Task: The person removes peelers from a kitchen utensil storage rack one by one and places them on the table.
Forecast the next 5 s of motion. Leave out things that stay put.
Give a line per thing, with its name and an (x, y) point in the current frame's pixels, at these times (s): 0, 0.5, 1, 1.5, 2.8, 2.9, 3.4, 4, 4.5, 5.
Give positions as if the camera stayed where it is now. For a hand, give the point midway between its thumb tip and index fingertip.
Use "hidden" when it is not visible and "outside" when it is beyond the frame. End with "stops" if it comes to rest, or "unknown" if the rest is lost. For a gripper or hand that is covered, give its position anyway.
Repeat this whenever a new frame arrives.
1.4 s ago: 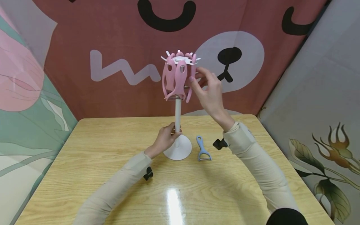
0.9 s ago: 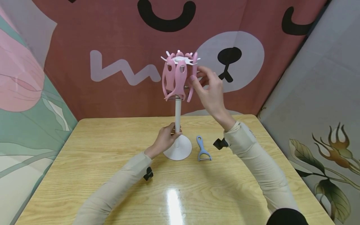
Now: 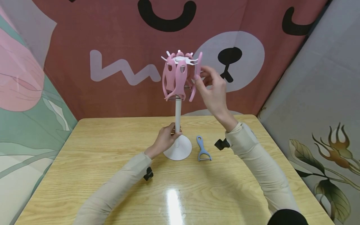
pink peeler: (197, 76) (198, 77) (200, 78) (202, 80) (208, 88) (208, 88) (209, 95) (210, 101) (211, 107) (212, 115)
right hand: (199, 72) (200, 73) (201, 74) (204, 75) (210, 84) (210, 85) (211, 90) (212, 97) (213, 102) (213, 109)

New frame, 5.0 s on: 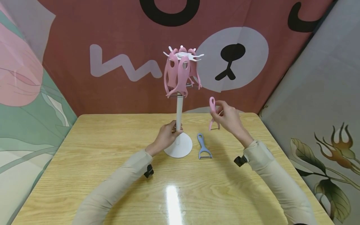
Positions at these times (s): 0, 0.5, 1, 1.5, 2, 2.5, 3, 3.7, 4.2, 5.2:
pink peeler: (214, 113) (216, 120) (218, 127) (218, 134) (217, 141) (216, 145) stops
right hand: (215, 107) (216, 114) (219, 121) (219, 129) (218, 135) (217, 138) stops

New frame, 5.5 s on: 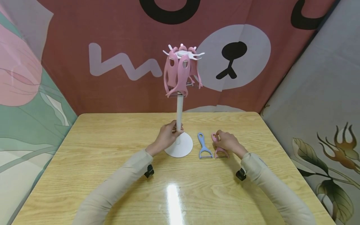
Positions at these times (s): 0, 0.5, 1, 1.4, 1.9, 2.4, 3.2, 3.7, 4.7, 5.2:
right hand: (216, 139) (217, 137) (217, 136) (216, 137) (213, 133) (212, 129) (211, 123) (210, 119) (208, 110) (207, 105)

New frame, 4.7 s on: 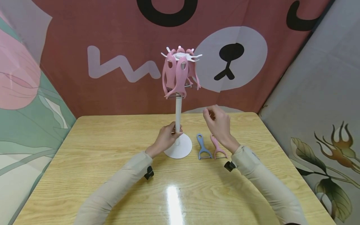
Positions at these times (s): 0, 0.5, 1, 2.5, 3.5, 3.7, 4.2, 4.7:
right hand: (206, 110) (205, 106) (202, 97) (181, 82) (184, 82) stops

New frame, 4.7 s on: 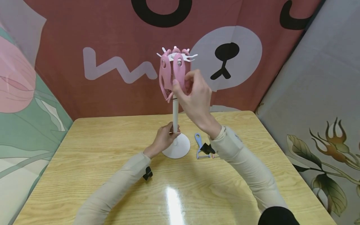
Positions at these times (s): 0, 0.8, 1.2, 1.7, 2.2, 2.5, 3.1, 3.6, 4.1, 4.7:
pink peeler: (179, 77) (181, 78) (181, 79) (181, 81) (186, 84) (190, 85) (195, 86) (200, 91) (199, 93) (199, 98)
right hand: (181, 80) (183, 82) (184, 83) (184, 85) (188, 88) (191, 87) (196, 87) (199, 92) (200, 95) (200, 99)

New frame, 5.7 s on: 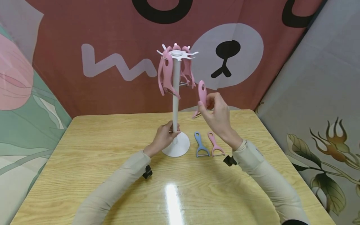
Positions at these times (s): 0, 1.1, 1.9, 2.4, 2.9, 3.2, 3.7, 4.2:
pink peeler: (203, 101) (210, 107) (212, 113) (214, 121) (218, 126) (221, 130) (225, 136) (228, 141)
right hand: (205, 101) (211, 106) (214, 112) (215, 120) (219, 127) (222, 130) (226, 136) (228, 138)

